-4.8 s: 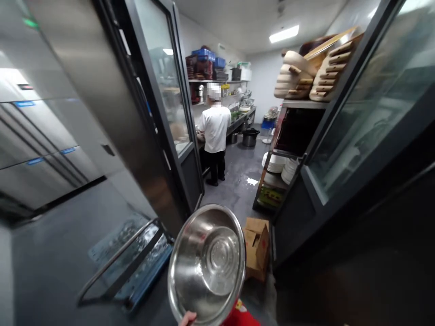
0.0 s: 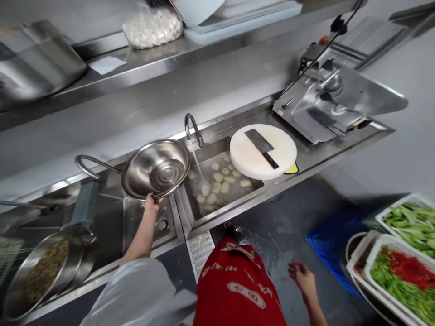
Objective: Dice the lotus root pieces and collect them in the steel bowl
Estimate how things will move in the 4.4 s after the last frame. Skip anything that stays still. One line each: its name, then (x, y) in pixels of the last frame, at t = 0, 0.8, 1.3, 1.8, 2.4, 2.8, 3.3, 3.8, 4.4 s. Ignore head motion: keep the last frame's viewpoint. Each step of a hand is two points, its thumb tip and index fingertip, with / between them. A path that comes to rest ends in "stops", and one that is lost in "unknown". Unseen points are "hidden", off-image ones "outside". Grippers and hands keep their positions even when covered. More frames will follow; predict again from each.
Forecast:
peeled lotus root piece: hidden hidden hidden (209, 179) (251, 152) (263, 150) (260, 153) stops
right hand: (291, 258)/(291, 260) (272, 203)/(271, 204) (275, 197)/(275, 197) (265, 163)/(268, 155) (277, 146)/(276, 145) (285, 147)/(286, 149) (282, 152)/(283, 156) (275, 151)/(275, 154) (272, 153)/(273, 155)

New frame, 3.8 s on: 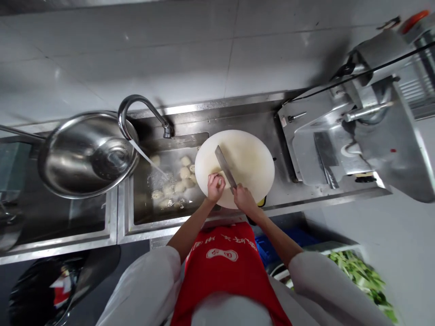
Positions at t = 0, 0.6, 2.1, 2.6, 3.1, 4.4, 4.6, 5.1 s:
black-handled cleaver: (226, 168) (228, 174) (234, 178) (221, 175) (262, 167) (245, 160) (259, 174) (240, 174)
peeled lotus root piece: (220, 179) (223, 179) (229, 179) (226, 180) (235, 174) (233, 174) (231, 178) (232, 175)
left hand: (223, 179)/(225, 180) (239, 153)/(241, 151) (224, 188)/(227, 185) (225, 188)/(228, 186) (232, 177)/(239, 174) (233, 179)/(236, 168) (225, 191)/(241, 172) (239, 183)/(233, 167)
right hand: (236, 189)/(238, 191) (234, 188)/(236, 189) (250, 197)/(252, 197) (237, 198)/(237, 197) (269, 189)/(270, 190) (255, 182)/(257, 184) (266, 193)/(267, 195) (247, 195)/(246, 196)

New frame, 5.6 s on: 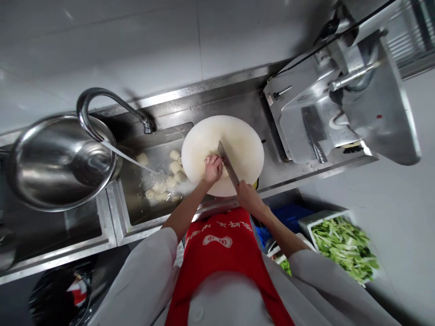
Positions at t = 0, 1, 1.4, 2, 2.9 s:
black-handled cleaver: (226, 160) (219, 155) (210, 156) (208, 162) (232, 176)
left hand: (221, 162)/(224, 161) (209, 165)/(212, 163) (213, 166)/(216, 166) (207, 167)/(210, 167) (232, 170)/(228, 159)

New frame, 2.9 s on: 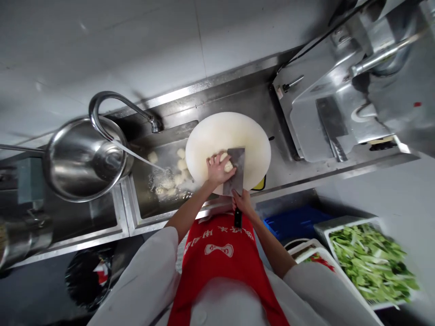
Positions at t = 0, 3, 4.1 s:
black-handled cleaver: (235, 175) (230, 170) (220, 170)
peeled lotus root piece: (226, 163) (102, 163) (102, 163)
right hand: (232, 190)/(234, 197) (237, 187)/(241, 186) (231, 192)/(233, 194)

